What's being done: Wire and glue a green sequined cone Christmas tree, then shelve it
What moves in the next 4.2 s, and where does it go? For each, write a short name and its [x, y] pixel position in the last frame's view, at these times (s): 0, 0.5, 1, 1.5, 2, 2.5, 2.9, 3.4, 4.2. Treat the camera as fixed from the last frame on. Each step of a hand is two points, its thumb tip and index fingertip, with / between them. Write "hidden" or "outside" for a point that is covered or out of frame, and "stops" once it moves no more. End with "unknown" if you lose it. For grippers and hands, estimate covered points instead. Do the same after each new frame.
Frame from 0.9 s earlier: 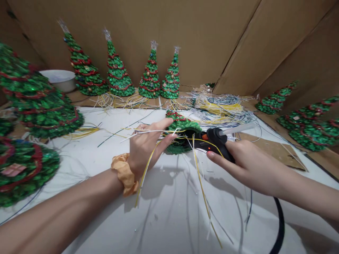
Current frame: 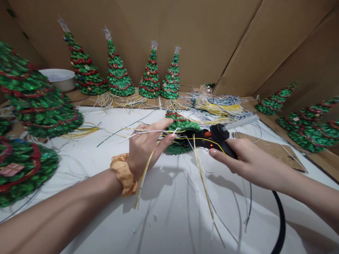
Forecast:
black hot glue gun with orange trigger: [216, 137] [217, 137] [218, 138] [214, 136] [212, 137] [221, 139] [218, 144] [242, 149] [291, 152]
left hand: [175, 136]/[173, 123] [175, 137]/[174, 124] [175, 136]/[174, 124] [174, 137]/[174, 124] [175, 138]/[174, 124] [175, 137]/[174, 124] [174, 137]/[174, 124] [174, 138]/[172, 122] [167, 134]/[165, 115]
right hand: [208, 151]/[226, 162] [208, 149]/[227, 162] [209, 151]/[227, 164] [207, 149]/[226, 161] [206, 150]/[225, 160] [212, 153]/[230, 164] [209, 155]/[231, 166] [235, 162]/[228, 171] [282, 169]/[270, 161]

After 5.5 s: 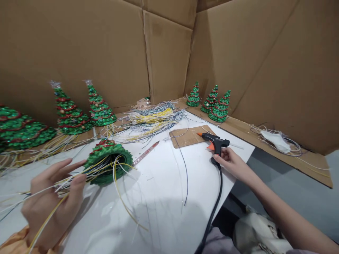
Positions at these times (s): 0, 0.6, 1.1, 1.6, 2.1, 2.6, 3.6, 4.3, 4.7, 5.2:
small green sequined Christmas tree with wires: [108, 160] [108, 165] [106, 167] [107, 168] [104, 169] [103, 168] [106, 166] [104, 167] [104, 168] [101, 168]
black hot glue gun with orange trigger: [216, 142] [218, 149] stops
left hand: [85, 172]/[71, 155] [86, 176]/[70, 164] [85, 180]/[71, 167] [90, 186]/[71, 169] [88, 187]/[71, 169] [87, 186]/[71, 170] [87, 182]/[71, 166] [87, 183]/[72, 168] [87, 184]/[72, 169] [88, 186]/[73, 170]
right hand: [214, 155]/[218, 156] [149, 172]/[141, 153] [143, 148]/[148, 158] [152, 153]/[149, 153] [143, 154]/[152, 166] [148, 159]/[144, 160] [161, 138]/[162, 128] [160, 140]/[157, 140] [147, 164]/[149, 166] [129, 182]/[120, 177]

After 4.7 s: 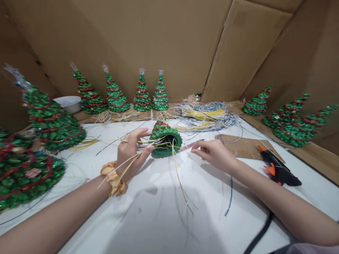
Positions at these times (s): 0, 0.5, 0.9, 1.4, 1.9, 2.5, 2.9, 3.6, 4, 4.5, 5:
left hand: [152, 145]/[147, 129] [153, 146]/[147, 131] [154, 147]/[148, 131] [159, 151]/[149, 131] [162, 155]/[149, 131] [160, 149]/[153, 130] stops
right hand: [193, 150]/[192, 153] [172, 159]/[166, 151] [167, 157]/[163, 153] [168, 151]/[166, 154] [172, 148]/[169, 150] [173, 144]/[171, 147] [173, 145]/[171, 146] [172, 144]/[170, 145] [174, 146]/[170, 150] [175, 148]/[170, 147] unknown

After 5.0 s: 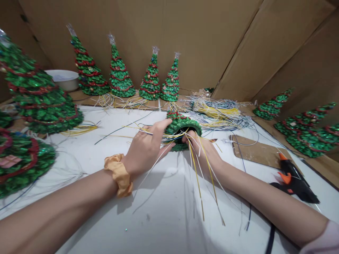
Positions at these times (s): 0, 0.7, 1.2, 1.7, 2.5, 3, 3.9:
small green sequined Christmas tree with wires: [181, 131] [181, 130] [181, 130] [181, 130] [183, 127] [178, 130] [173, 131]
left hand: [172, 142]/[171, 122] [171, 141]/[172, 122] [172, 141]/[172, 122] [171, 141]/[171, 122] [170, 141]/[169, 120] [154, 165]/[164, 149] [180, 156]/[177, 143]

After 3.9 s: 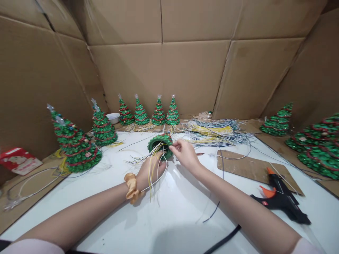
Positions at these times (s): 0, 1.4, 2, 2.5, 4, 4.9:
small green sequined Christmas tree with wires: [160, 145] [154, 143] [154, 143] [154, 141] [154, 145] [154, 146]
left hand: [165, 162]/[167, 153] [162, 153]/[159, 149] [160, 153]/[157, 149] [161, 153]/[156, 148] [149, 155]/[150, 152] [152, 159]/[153, 160]
right hand: [171, 147]/[172, 148] [167, 156]/[166, 154] [167, 155]/[166, 155] [167, 154]/[165, 154] [168, 157]/[167, 157] [168, 159]/[166, 162]

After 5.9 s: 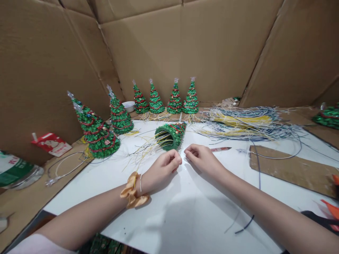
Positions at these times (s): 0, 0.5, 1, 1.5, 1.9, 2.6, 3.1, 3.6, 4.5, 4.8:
small green sequined Christmas tree with wires: [171, 135] [171, 135] [172, 134] [173, 132] [178, 134] [186, 138] [187, 139] [192, 139] stops
left hand: [185, 158]/[179, 167] [172, 149]/[170, 158] [181, 146]/[177, 143] [174, 135]/[167, 140] [166, 136]/[165, 143] [170, 140]/[175, 144] [172, 144]/[174, 149] [182, 161]/[183, 153] [181, 155]/[184, 146] [177, 152]/[181, 145]
right hand: [186, 153]/[184, 157] [186, 152]/[184, 156] [186, 151]/[185, 156] [188, 150]/[185, 154] [195, 133]/[192, 144] [201, 128]/[201, 140] [202, 129]/[202, 140] [213, 128]/[202, 132] [219, 130]/[209, 132] [219, 130]/[208, 133]

